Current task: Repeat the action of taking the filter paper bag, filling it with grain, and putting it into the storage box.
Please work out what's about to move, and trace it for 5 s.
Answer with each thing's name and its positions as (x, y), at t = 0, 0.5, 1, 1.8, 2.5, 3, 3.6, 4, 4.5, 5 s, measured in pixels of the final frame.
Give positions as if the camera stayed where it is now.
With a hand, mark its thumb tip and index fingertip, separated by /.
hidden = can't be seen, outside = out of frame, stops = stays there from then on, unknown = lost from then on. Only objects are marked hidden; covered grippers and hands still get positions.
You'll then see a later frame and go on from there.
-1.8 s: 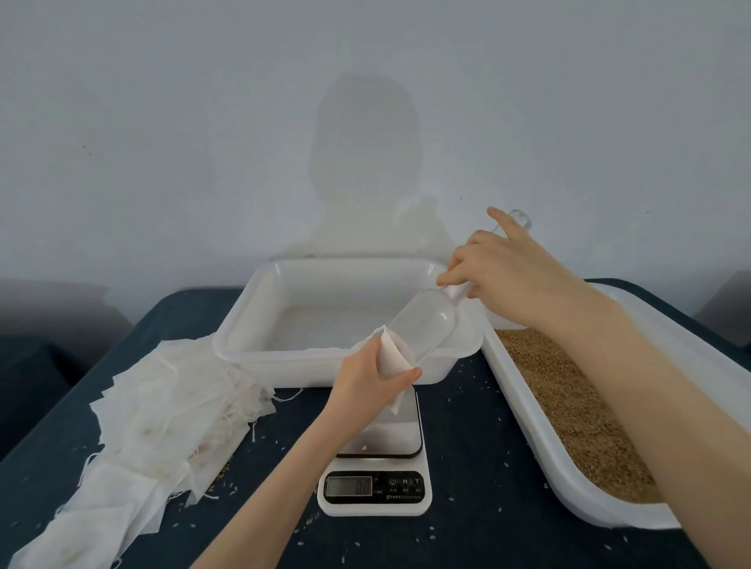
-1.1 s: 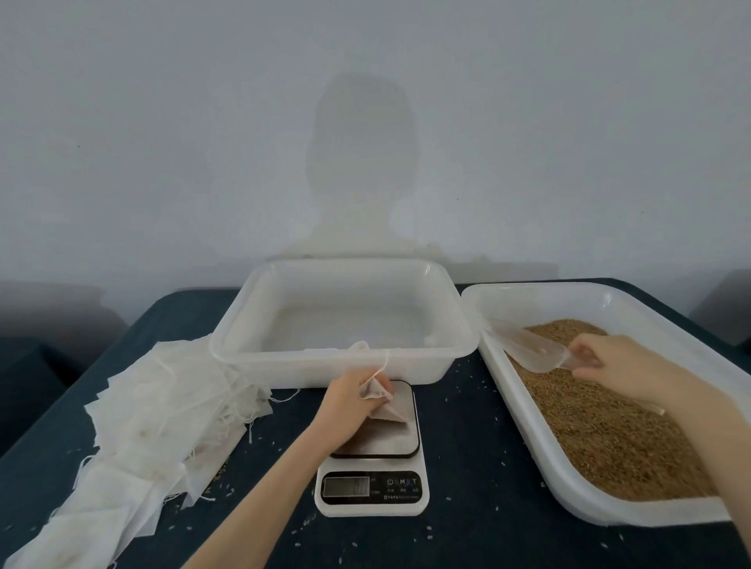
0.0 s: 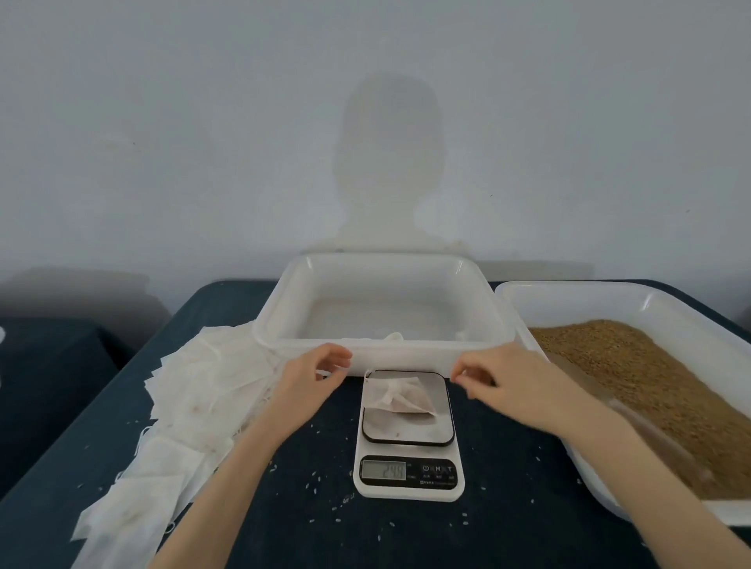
white filter paper bag: (401, 397) (401, 397) (381, 394) (412, 316) (400, 337) stops
white filter paper bag: hidden hidden hidden hidden hidden hidden (234, 323) (355, 344) (357, 349) (311, 331)
white filter paper bag: hidden hidden hidden hidden hidden hidden (223, 380) (335, 404) (317, 407) (241, 453)
left hand: (341, 369)/(351, 360) (329, 375)/(338, 371) (372, 380)/(371, 385) (398, 307)/(404, 309) (341, 302)/(341, 298) (210, 366)/(223, 361) (191, 322)/(203, 341) (328, 330)/(332, 358) (333, 336)/(346, 342) (285, 325)/(293, 317)
right hand: (454, 377)/(450, 387) (427, 391)/(425, 399) (374, 399)/(384, 379) (433, 312)/(421, 311) (408, 317)/(410, 325) (396, 336)/(384, 345) (359, 387)/(345, 395) (363, 351)/(344, 348) (343, 383)/(320, 380) (249, 434)/(248, 445)

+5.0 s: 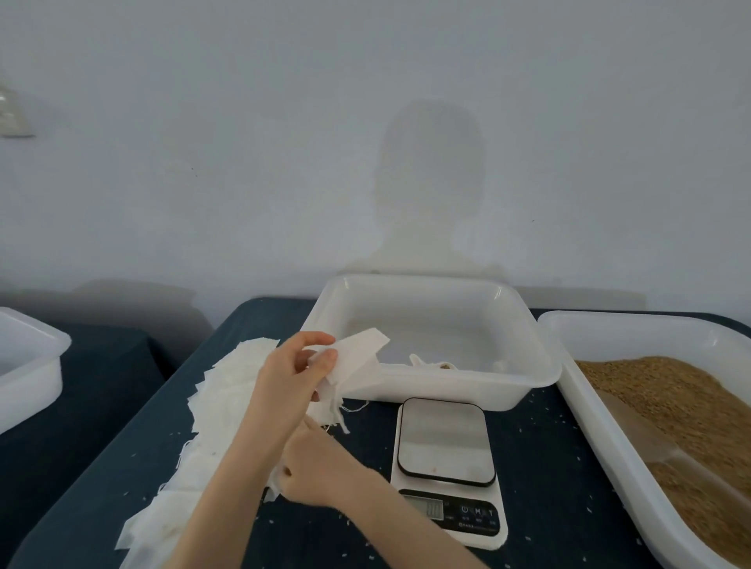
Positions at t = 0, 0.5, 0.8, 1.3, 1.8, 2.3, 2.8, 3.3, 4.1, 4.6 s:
white filter paper bag: (352, 357) (398, 394) (420, 416) (444, 408) (457, 412) (459, 413) (464, 413) (460, 417) (467, 421) (471, 415)
left hand: (328, 348)/(336, 341) (378, 353)/(373, 382) (414, 366)/(397, 400) (438, 374)/(431, 353) (484, 433)/(463, 362) (482, 425)/(466, 362) (462, 437)/(458, 370) (465, 437)/(468, 386) (471, 444)/(470, 388) (465, 432)/(467, 404)
right hand: (286, 455)/(285, 468) (436, 377)/(434, 349) (431, 388)/(423, 385) (455, 395)/(450, 398) (467, 387)/(457, 402) (463, 402)/(463, 406) (469, 382)/(452, 399) (466, 429)/(466, 435) (470, 411)/(480, 435) (490, 400)/(487, 413)

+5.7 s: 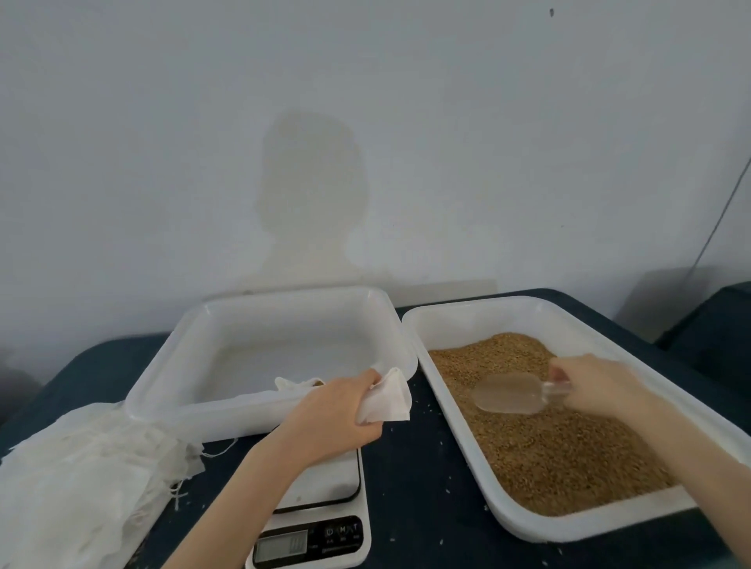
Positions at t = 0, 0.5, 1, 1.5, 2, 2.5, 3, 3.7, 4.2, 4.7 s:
clear plastic scoop: (540, 393) (534, 417) (533, 381) (490, 388) (459, 396) (434, 398) (408, 355) (406, 345) (532, 372) (545, 413)
white filter paper bag: (386, 400) (402, 400) (399, 399) (386, 398) (375, 409) (366, 420) (360, 403) (350, 396) (380, 409) (399, 413)
left hand: (379, 421)/(379, 398) (394, 419)/(397, 397) (400, 418)/(402, 402) (391, 421)/(392, 398) (392, 433)/(377, 403) (391, 441)/(378, 406) (390, 413)/(373, 382) (380, 394)/(361, 366) (392, 424)/(389, 374) (408, 427)/(414, 381)
right hand: (552, 395)/(554, 389) (554, 430)/(541, 417) (556, 400)/(546, 389) (520, 400)/(503, 387) (486, 404)/(467, 390) (460, 400)/(439, 383) (430, 331)/(406, 326) (432, 321)/(397, 307) (551, 382)/(535, 359) (557, 414)/(546, 415)

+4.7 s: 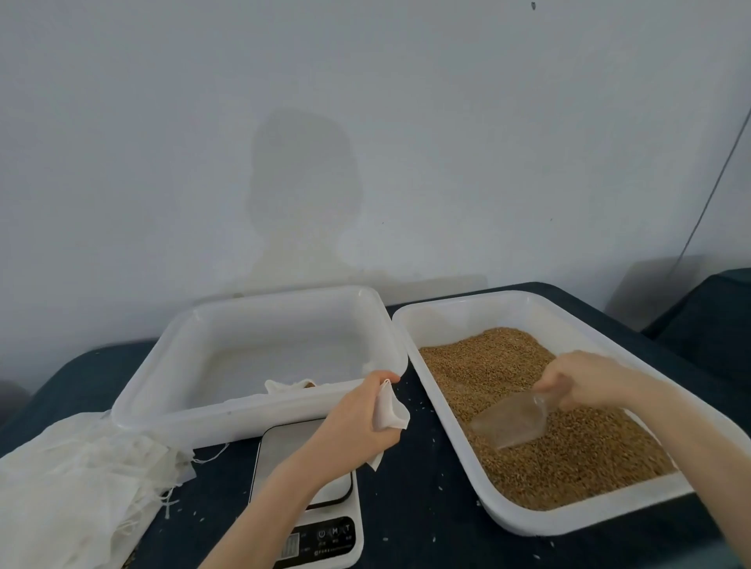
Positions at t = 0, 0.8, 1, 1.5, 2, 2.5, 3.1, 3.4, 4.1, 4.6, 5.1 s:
clear plastic scoop: (535, 407) (480, 374) (462, 383) (455, 384) (430, 380) (376, 338) (362, 334) (411, 341) (514, 409) (469, 427) (469, 427)
white filter paper bag: (388, 413) (388, 410) (382, 410) (373, 412) (374, 412) (364, 407) (350, 393) (341, 412) (310, 446) (298, 451) (298, 451)
left hand: (397, 426)/(402, 380) (401, 416)/(404, 384) (400, 417)/(398, 376) (392, 419)/(385, 375) (399, 422)/(386, 380) (386, 393)/(366, 364) (374, 377)/(349, 348) (353, 380)/(361, 371) (283, 448)/(301, 454) (253, 434)/(256, 438) (203, 455)/(216, 460)
right hand: (547, 407)/(536, 409) (508, 383)/(478, 362) (495, 385)/(465, 364) (488, 386)/(461, 364) (454, 370)/(428, 359) (407, 295)/(378, 307) (397, 282)/(367, 295) (462, 313)/(425, 313) (509, 406)/(531, 412) (407, 362)/(400, 364) (333, 433)/(332, 438)

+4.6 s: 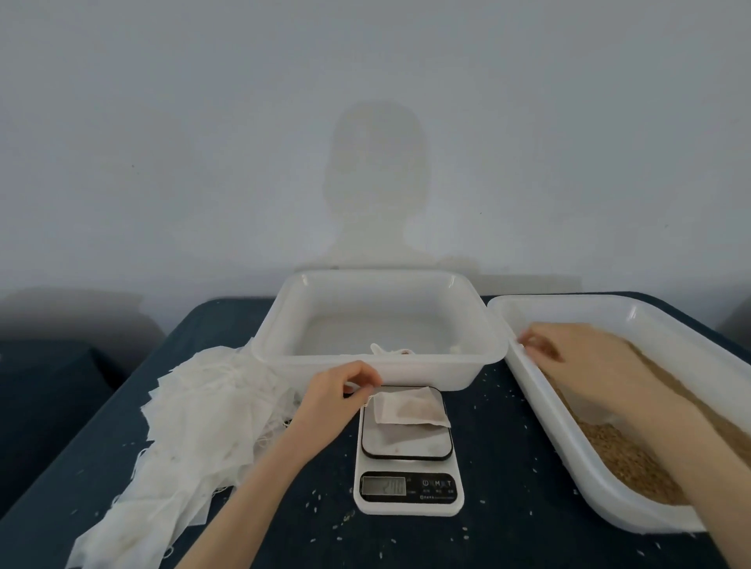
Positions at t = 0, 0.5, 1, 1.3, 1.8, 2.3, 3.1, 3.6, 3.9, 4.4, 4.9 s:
white filter paper bag: (410, 408) (410, 408) (393, 408) (398, 390) (425, 334) hidden hidden hidden hidden hidden hidden
white filter paper bag: hidden hidden hidden hidden hidden (238, 390) (313, 359) (385, 386) (413, 400) (409, 399) (412, 393)
left hand: (375, 385)/(381, 388) (327, 395)/(342, 401) (335, 406)/(350, 409) (345, 409)/(360, 414) (308, 386)/(321, 384) (235, 397)/(241, 372) (289, 321)/(303, 280) (344, 373)/(380, 338) (428, 426)/(425, 363) (415, 418)/(410, 375) (427, 407)/(406, 383)
right hand: (524, 344)/(515, 346) (441, 398)/(436, 403) (396, 415)/(393, 382) (400, 380)/(409, 394) (444, 328)/(430, 339) (442, 334)/(425, 346) (351, 368)/(338, 349) (401, 388)/(393, 399) (418, 388)/(419, 418) (434, 378)/(438, 379) (413, 391)/(417, 393)

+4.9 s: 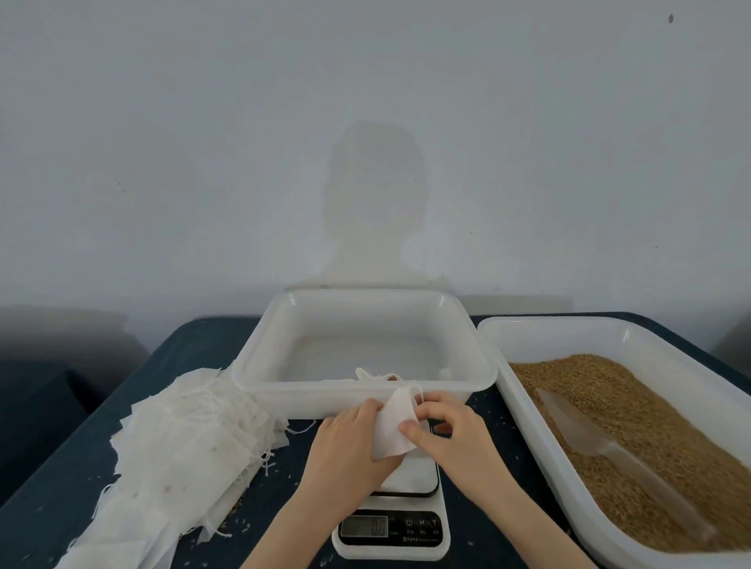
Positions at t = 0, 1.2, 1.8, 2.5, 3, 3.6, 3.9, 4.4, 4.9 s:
clear plastic scoop: (603, 446) hidden (605, 448) (674, 470) (648, 435) (610, 418) (607, 406) (593, 421) (575, 415)
white filter paper bag: (395, 425) (450, 410) (499, 408) (501, 412) (501, 420) (501, 420) (491, 422) (496, 426) (497, 429)
left hand: (411, 439)/(390, 412) (464, 427)/(455, 410) (512, 425)/(505, 404) (516, 433)/(512, 413) (517, 442)/(507, 421) (519, 444)/(507, 408) (509, 445)/(491, 418) (509, 448)/(500, 421) (528, 461)/(507, 407)
right hand: (396, 423)/(400, 426) (526, 370)/(515, 380) (618, 483)/(636, 476) (733, 468)/(678, 462) (707, 461)/(658, 441) (658, 434)/(612, 415) (655, 426)/(614, 402) (634, 434)/(595, 412) (625, 423)/(579, 405)

